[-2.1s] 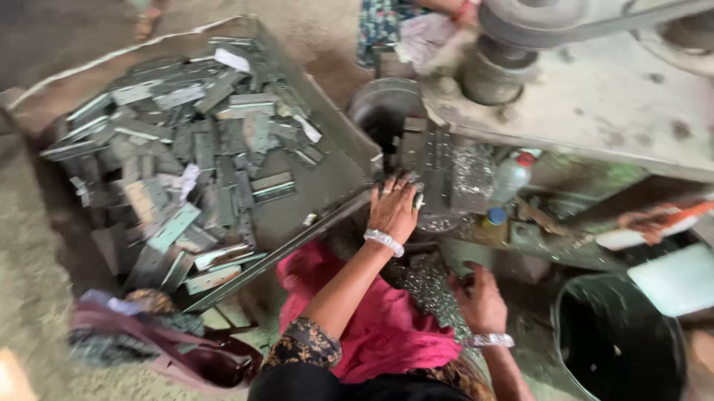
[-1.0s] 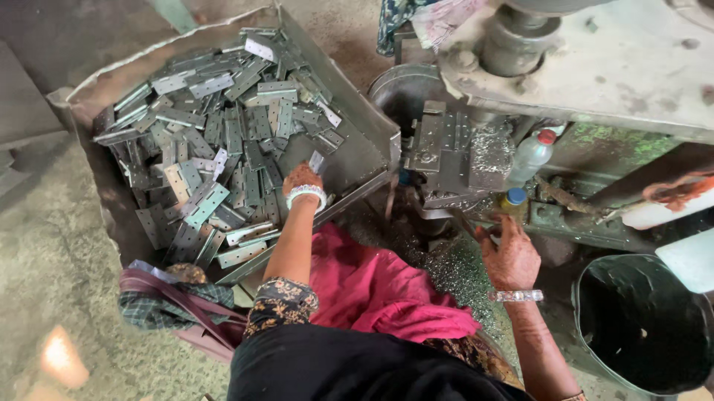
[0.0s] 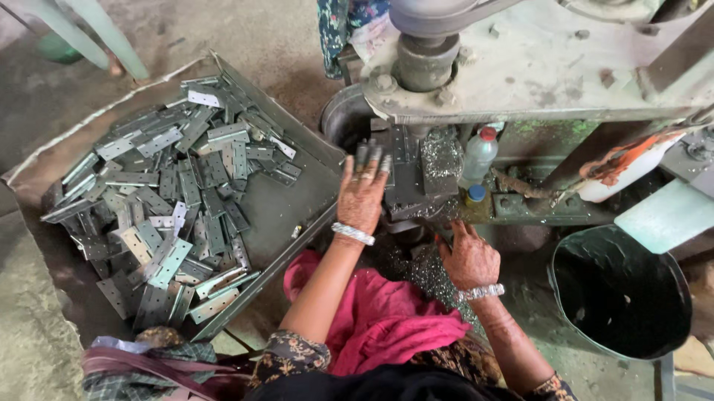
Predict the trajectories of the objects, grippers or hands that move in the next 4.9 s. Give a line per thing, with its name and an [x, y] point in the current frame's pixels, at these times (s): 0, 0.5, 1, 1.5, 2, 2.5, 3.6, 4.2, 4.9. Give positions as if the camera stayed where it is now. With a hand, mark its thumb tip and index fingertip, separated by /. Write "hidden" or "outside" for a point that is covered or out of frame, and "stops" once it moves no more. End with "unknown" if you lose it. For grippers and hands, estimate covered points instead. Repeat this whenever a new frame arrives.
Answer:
bent metal machine lever: [433, 231] [440, 243] [449, 261] [447, 275] [443, 275] [428, 231] [438, 260] [439, 265] [428, 265]
steel hinge: [377, 165] [401, 175] [404, 169] [404, 159] [403, 154] [403, 189] [403, 178] [399, 166] [394, 152]
left hand: [369, 186]/[384, 158] [420, 196]/[405, 174] [419, 191]/[409, 176] [412, 183]/[408, 169] [402, 177]/[399, 164] [402, 201]/[401, 185] [417, 203]/[404, 187] [407, 193]/[406, 179] [398, 177]/[396, 162]
right hand: [438, 242]/[455, 222] [443, 261]/[458, 245] [448, 277]/[465, 276] [450, 284]/[462, 285] [439, 292]/[455, 295] [434, 234]/[447, 219] [444, 277]/[453, 287] [442, 279]/[453, 279] [430, 283]/[443, 276]

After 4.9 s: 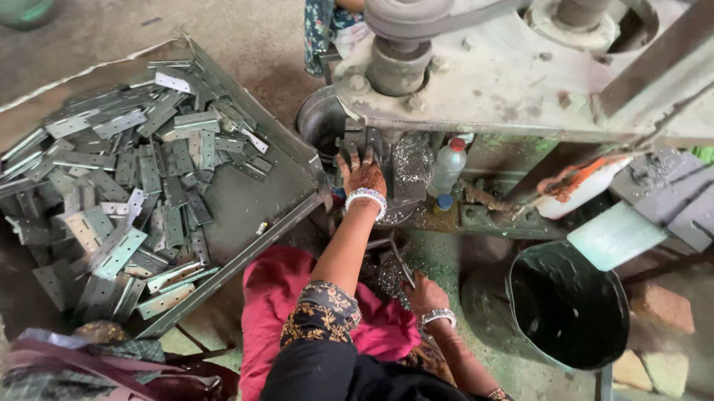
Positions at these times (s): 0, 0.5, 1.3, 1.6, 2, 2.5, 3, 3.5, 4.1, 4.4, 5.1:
bent metal machine lever: [403, 265] [390, 226] [432, 266] [441, 265] [440, 273] [441, 268] [444, 274] [441, 285] [446, 271] [441, 284] [445, 260]
steel hinge: [375, 147] [373, 172] [373, 172] [373, 172] [373, 172] [373, 172] [396, 164] [394, 158] hidden hidden hidden
steel hinge: hidden hidden hidden hidden [276, 222] [407, 186] [408, 182] [411, 179] [410, 165] [410, 159] [413, 187]
shiny steel hinge: hidden hidden hidden [287, 179] [302, 190] stops
left hand: [379, 176]/[378, 161] [264, 219]/[246, 210] [260, 168]/[269, 149] [271, 189]/[274, 179] [272, 224]/[282, 210] [413, 189]/[411, 172] [417, 205]/[410, 199] [415, 205]/[410, 187] [413, 194]/[409, 182] [411, 187]/[408, 173] [434, 199]/[429, 202]
right hand: [403, 283]/[417, 276] [387, 228]/[394, 216] [457, 269]/[462, 264] [463, 270]/[469, 266] [442, 294]/[453, 276] [441, 289]/[455, 266] [441, 294]/[455, 285] [442, 298]/[457, 300] [448, 291]/[457, 289] [441, 304]/[456, 303] [445, 258]/[463, 241]

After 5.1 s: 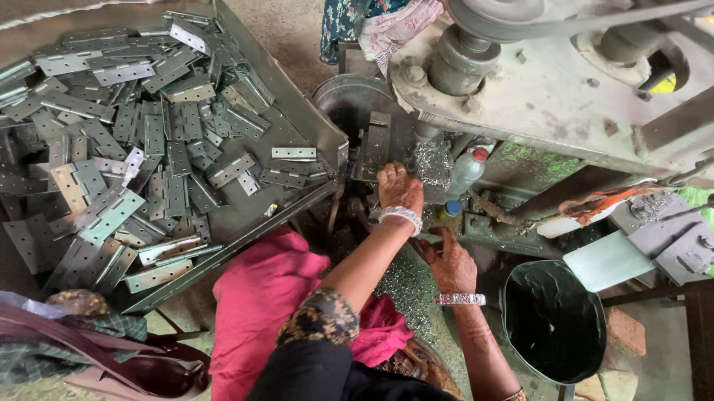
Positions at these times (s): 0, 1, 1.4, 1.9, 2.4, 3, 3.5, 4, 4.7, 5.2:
bent metal machine lever: [419, 245] [416, 261] [414, 264] [417, 259] [423, 255] [424, 243] [424, 241] [417, 270] [421, 253] [413, 272]
steel hinge: [402, 170] [398, 168] [399, 159] [402, 145] [405, 145] [405, 145] [405, 145] [408, 133] hidden hidden
steel hinge: [282, 178] [282, 178] [282, 178] [282, 178] [279, 180] [295, 183] [396, 172] [403, 164] [403, 148] [404, 141]
left hand: [418, 187]/[412, 189] [400, 193]/[395, 185] [396, 186]/[393, 182] [401, 182]/[396, 168] [323, 182]/[318, 172] [300, 185]/[300, 183] [405, 181]/[403, 167] [410, 193]/[401, 184] [403, 183]/[400, 169] [404, 175]/[402, 164]
right hand: [420, 243]/[439, 230] [416, 275]/[428, 274] [412, 278]/[426, 280] [419, 279]/[431, 278] [436, 249]/[444, 242] [440, 239]/[447, 231] [435, 234]/[444, 230] [412, 281]/[424, 282] [424, 271]/[438, 272] [411, 282]/[427, 283]

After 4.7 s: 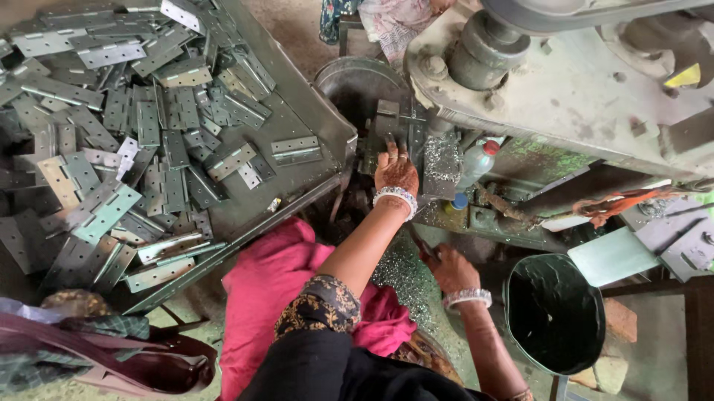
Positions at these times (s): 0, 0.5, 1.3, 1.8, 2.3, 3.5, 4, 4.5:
bent metal machine lever: [422, 244] [414, 263] [423, 237] [421, 241] [416, 258] [419, 258] [424, 249] [430, 250]
steel hinge: [408, 139] [409, 132] [415, 158] [409, 160] [410, 164] [414, 133] [416, 130] [420, 130]
left hand: [406, 173]/[403, 158] [407, 165]/[405, 153] [429, 170]/[426, 172] [411, 178]/[406, 175] [403, 193]/[400, 190] [404, 157]/[401, 142] [408, 160]/[404, 144] [415, 163]/[412, 148]
right hand: [425, 262]/[439, 263] [412, 272]/[427, 274] [427, 233]/[441, 224] [420, 254]/[432, 244] [413, 268]/[427, 269] [417, 267]/[430, 268] [420, 262]/[434, 264] [423, 262]/[439, 262]

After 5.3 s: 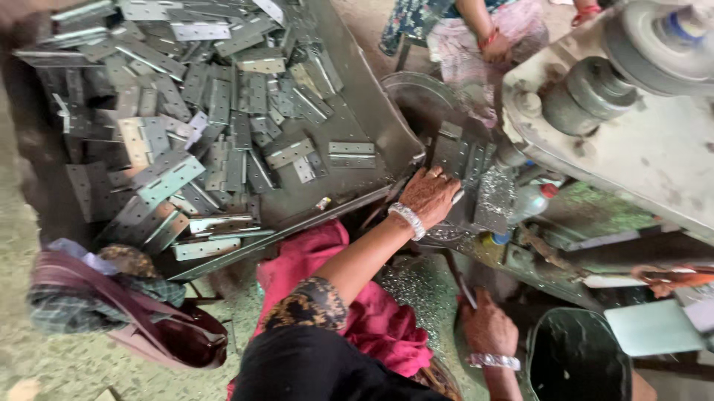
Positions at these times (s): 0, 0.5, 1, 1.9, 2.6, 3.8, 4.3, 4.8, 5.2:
bent metal machine lever: [461, 280] [462, 258] [457, 255] [446, 279] [446, 276] [452, 258] [458, 261] [457, 263] [447, 273]
shiny steel hinge: [351, 154] [360, 155] [350, 159] [462, 184] [468, 159] [463, 192] [470, 180] [465, 181] [460, 184]
left hand: [449, 197]/[452, 184] [349, 162]/[344, 153] [333, 149]/[331, 147] [451, 206]/[448, 200] [450, 206]/[446, 199] [452, 211]/[444, 194] [470, 205]/[466, 202] [457, 205]/[451, 196] [454, 209]/[448, 198]
right hand: [463, 303]/[477, 293] [475, 276]/[491, 270] [458, 269]/[478, 261] [450, 294]/[460, 298] [440, 291]/[453, 298] [463, 283]/[474, 266] [466, 275]/[474, 262] [465, 280]/[474, 272] [449, 290]/[461, 289]

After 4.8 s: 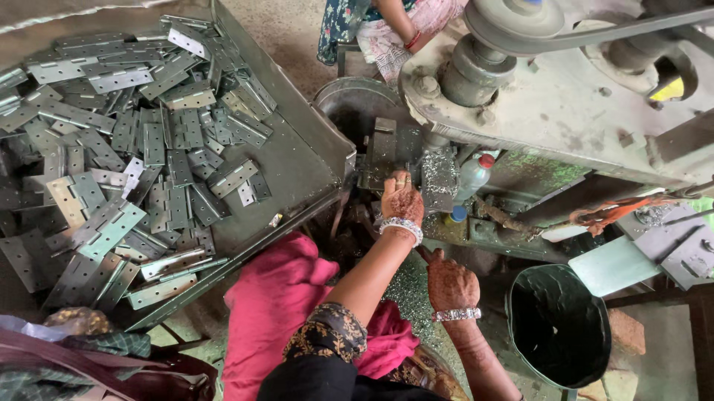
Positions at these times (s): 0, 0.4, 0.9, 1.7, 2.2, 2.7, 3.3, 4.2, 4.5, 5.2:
bent metal machine lever: [424, 253] [419, 264] [422, 260] [418, 270] [415, 270] [421, 265] [439, 241] [433, 246] [423, 268] [430, 253]
shiny steel hinge: [411, 174] [405, 178] [408, 164] [408, 158] [408, 148] [410, 146] [414, 150] [414, 150] [412, 138] [413, 123]
steel hinge: [232, 177] [232, 177] [232, 177] [232, 177] [232, 177] [232, 177] [281, 175] [407, 186] [409, 172] [410, 159]
steel hinge: [253, 189] [253, 189] [253, 189] [253, 189] [253, 189] [253, 189] [274, 189] stops
left hand: [413, 197]/[406, 190] [410, 202]/[403, 193] [406, 193]/[403, 188] [402, 197]/[400, 181] [404, 184]/[401, 169] [404, 183]/[400, 170] [296, 189]/[289, 188] [420, 215]/[411, 206] [416, 200]/[411, 193] [413, 192]/[410, 179]
right hand: [435, 267]/[442, 258] [424, 280]/[436, 276] [420, 279]/[434, 284] [418, 279]/[427, 285] [414, 285]/[426, 286] [425, 289]/[436, 285] [453, 263]/[469, 256] [438, 254]/[453, 253] [429, 286]/[441, 286] [432, 276]/[446, 276]

